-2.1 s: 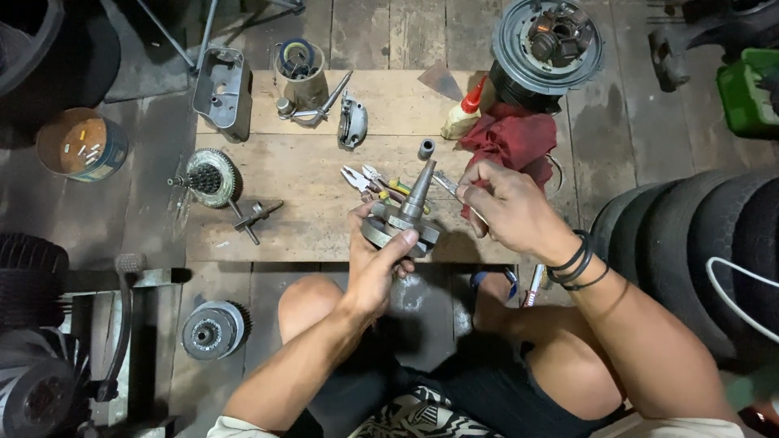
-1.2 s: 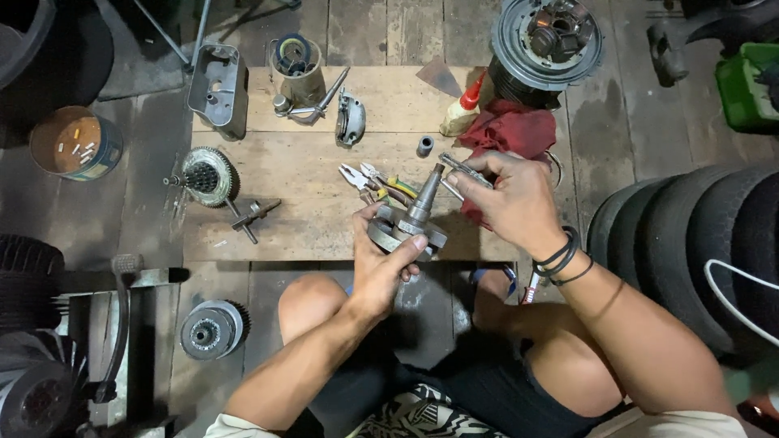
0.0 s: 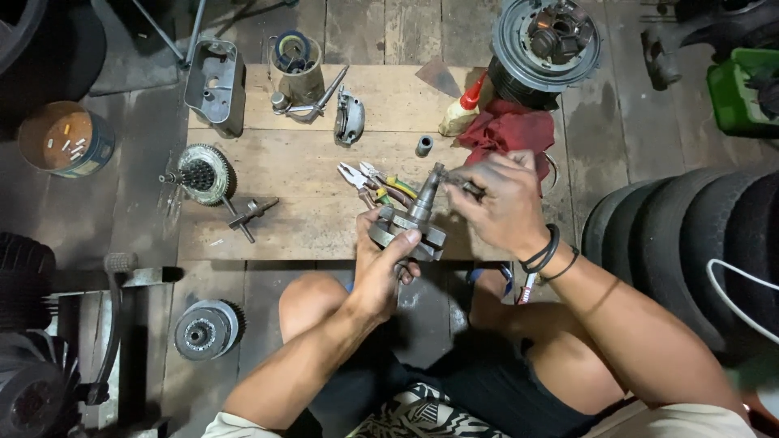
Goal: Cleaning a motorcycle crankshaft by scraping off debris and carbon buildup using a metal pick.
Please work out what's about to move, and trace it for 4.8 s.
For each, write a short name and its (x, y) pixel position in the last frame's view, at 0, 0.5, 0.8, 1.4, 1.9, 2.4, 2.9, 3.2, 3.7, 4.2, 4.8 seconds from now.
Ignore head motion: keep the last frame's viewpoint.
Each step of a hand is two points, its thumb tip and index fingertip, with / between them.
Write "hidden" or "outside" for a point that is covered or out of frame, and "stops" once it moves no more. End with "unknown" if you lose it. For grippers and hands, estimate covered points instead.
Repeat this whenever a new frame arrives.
flat metal scraping pick: (465, 184) (468, 180) (465, 190) (479, 170) (469, 188) (463, 200) (463, 190) (465, 193) (460, 200) (464, 192) (467, 195)
right hand: (450, 183)/(453, 184) (453, 179)/(457, 179) (451, 187)/(455, 187) (468, 170)/(472, 167) (456, 182)/(461, 186) (445, 194)/(457, 197) (448, 185)/(455, 187) (448, 191)/(456, 187) (445, 201)/(449, 197) (452, 196)/(453, 190) (453, 198)/(452, 197)

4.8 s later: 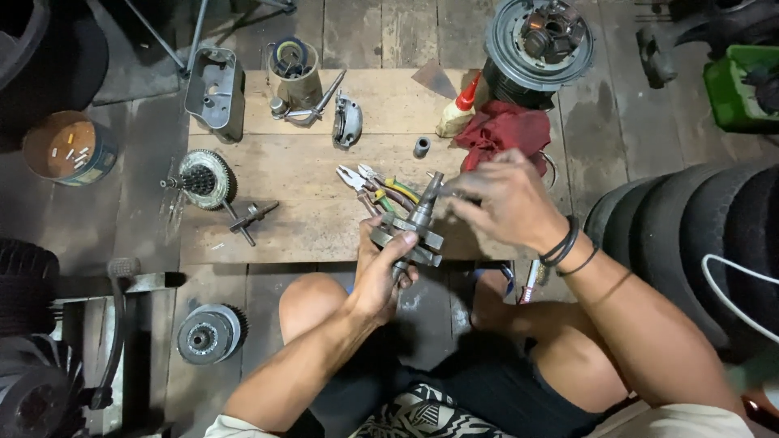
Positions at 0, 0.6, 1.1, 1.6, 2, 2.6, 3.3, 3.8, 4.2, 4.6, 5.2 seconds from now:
steel motorcycle crankshaft: (411, 240) (413, 241) (410, 240) (412, 241) (407, 241) (399, 238) (394, 241) (396, 238) (387, 236) stops
flat metal scraping pick: (463, 195) (461, 200) (462, 193) (462, 183) (499, 160) (473, 183) (488, 163) (483, 168) (474, 179) (478, 137) (429, 224)
left hand: (412, 231)/(389, 220) (410, 231)/(391, 221) (410, 231)/(392, 221) (412, 231)/(392, 219) (392, 226)/(389, 224) (365, 225)/(392, 233) (358, 249)/(384, 207) (362, 242)/(385, 207) (349, 237)/(387, 228) (360, 239)/(380, 225) (373, 248)/(364, 211)
right hand: (448, 197)/(448, 197) (444, 204)/(447, 201) (446, 199)/(447, 194) (458, 191)/(456, 184) (483, 169)/(483, 163) (466, 191)/(478, 194) (498, 172)/(489, 158) (492, 174)/(486, 164) (476, 182)/(479, 179) (486, 142)/(481, 134) (434, 223)/(429, 220)

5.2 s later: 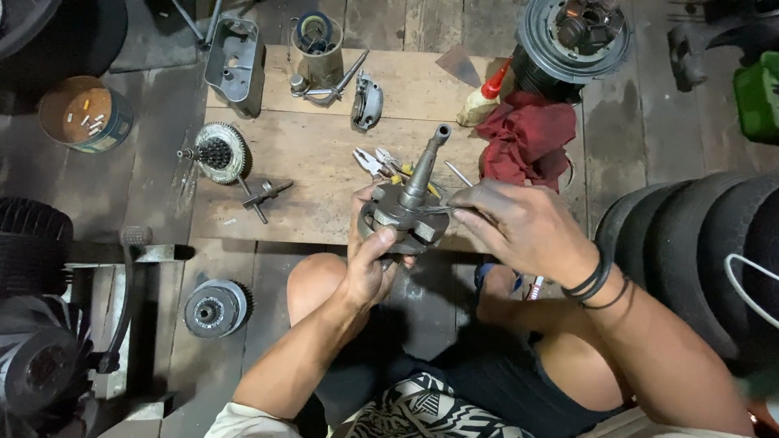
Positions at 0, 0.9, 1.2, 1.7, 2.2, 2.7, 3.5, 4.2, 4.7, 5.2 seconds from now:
steel motorcycle crankshaft: (405, 217) (385, 221) (390, 225) (396, 223) (414, 229) (411, 227) (409, 217) (416, 214) stops
flat metal scraping pick: (450, 209) (468, 200) (471, 199) (478, 196) (485, 194) (484, 191) (484, 188) hidden hidden hidden
left hand: (392, 230)/(383, 192) (422, 259)/(339, 203) (423, 258)/(346, 210) (425, 258)/(354, 208) (442, 264)/(376, 207) (436, 268)/(369, 205) (419, 247)/(368, 186) (413, 211)/(393, 190) (416, 207)/(392, 188) (419, 211)/(388, 186)
right hand: (456, 208)/(451, 205) (486, 214)/(484, 210) (502, 216)/(452, 205) (482, 213)/(470, 213) (530, 185)/(498, 191) (518, 207)/(513, 201) (501, 192)/(511, 191) (544, 187)/(484, 192) (496, 207)/(494, 205) (494, 211)/(495, 212)

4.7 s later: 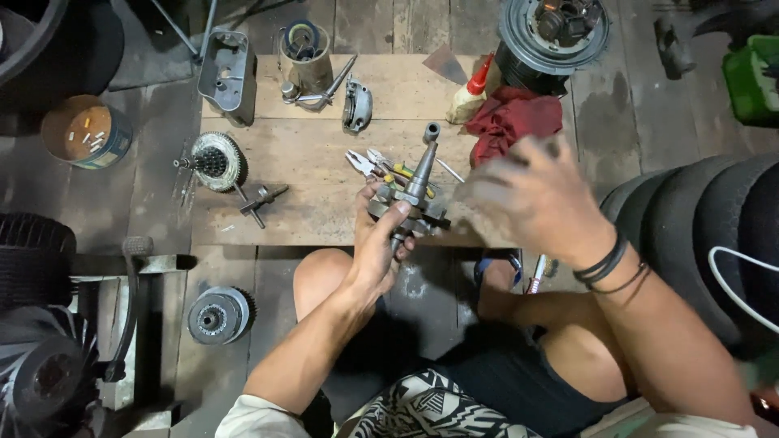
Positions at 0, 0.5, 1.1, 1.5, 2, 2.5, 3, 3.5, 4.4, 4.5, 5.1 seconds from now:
flat metal scraping pick: hidden hidden hidden (467, 202) (483, 183) (462, 214) (492, 163) (454, 202) (440, 188) (440, 188) (449, 185)
left hand: (405, 203)/(382, 186) (409, 207)/(378, 185) (407, 206)/(382, 186) (409, 209)/(388, 188) (411, 211)/(388, 190) (415, 208)/(383, 184) (412, 208)/(380, 185) (423, 222)/(373, 183) (415, 216)/(369, 185) stops
right hand: (484, 199)/(481, 196) (482, 202)/(483, 204) (489, 184)/(481, 185) (490, 189)/(484, 188) (499, 178)/(498, 177) (453, 223)/(447, 201) (482, 177)/(477, 185) (448, 213)/(448, 205) (443, 204)/(443, 203) (440, 205)/(442, 204) (450, 209)/(451, 205)

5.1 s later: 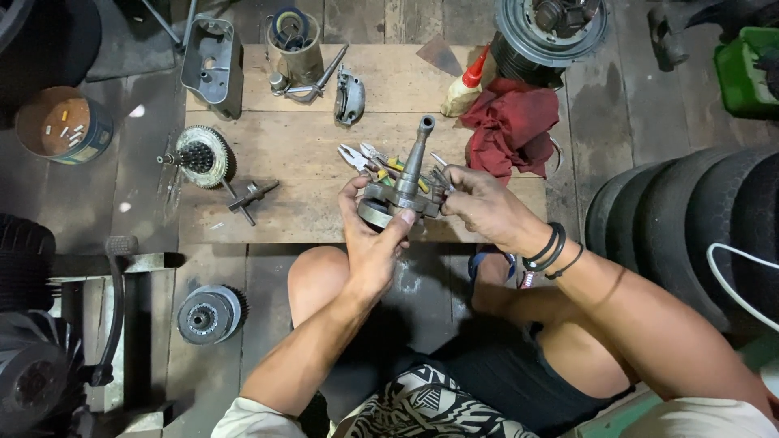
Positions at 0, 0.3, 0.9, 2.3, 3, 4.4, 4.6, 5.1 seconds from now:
steel motorcycle crankshaft: (399, 203) (396, 207) (399, 206) (402, 208) (398, 210) (412, 212) (408, 209) (417, 216)
flat metal scraping pick: (444, 181) (513, 142) (480, 189) (477, 174) (526, 156) (490, 179) (487, 180) (480, 171)
left hand: (410, 212)/(365, 183) (384, 200)/(371, 183) (364, 189)/(388, 189) (338, 186)/(382, 186) (328, 184)/(378, 179) (406, 215)/(387, 181) (408, 216)/(380, 177) (373, 208)/(388, 177)
right hand: (446, 206)/(447, 202) (488, 141)/(473, 162) (462, 201)/(454, 177) (465, 181)/(442, 191) (491, 162)/(471, 180) (473, 182)/(457, 203) (469, 189)/(451, 206) (469, 188)/(456, 187)

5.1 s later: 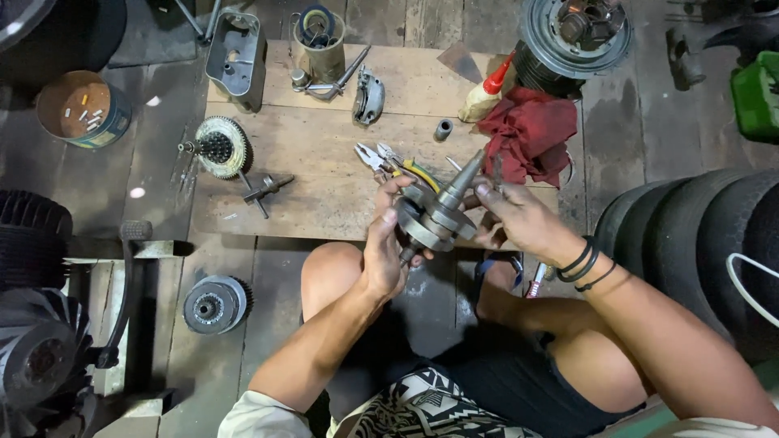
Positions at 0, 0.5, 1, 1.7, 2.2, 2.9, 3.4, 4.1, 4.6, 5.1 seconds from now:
steel motorcycle crankshaft: (433, 217) (445, 214) (458, 189) (476, 165) (438, 189) (404, 174) (421, 196) (397, 186) (406, 188) (398, 190)
flat metal scraping pick: (497, 176) hidden hidden hidden (491, 211) (508, 184) (524, 159) (523, 229) (461, 224) (501, 204)
left hand: (394, 205)/(408, 177) (437, 236)/(420, 180) (397, 189)/(392, 180) (463, 244)/(395, 119) (393, 189)/(429, 147) (374, 149)/(396, 162) (399, 187)/(402, 151) (382, 184)/(362, 154) (390, 191)/(371, 161) (387, 192)/(369, 161)
right hand: (485, 193)/(472, 192) (460, 182)/(446, 187) (477, 156)/(451, 151) (503, 149)/(482, 145) (476, 172)/(459, 182) (500, 179)/(483, 168) (539, 178)/(545, 151) (490, 222)/(496, 216) (471, 225)/(478, 234) (493, 210)/(500, 211)

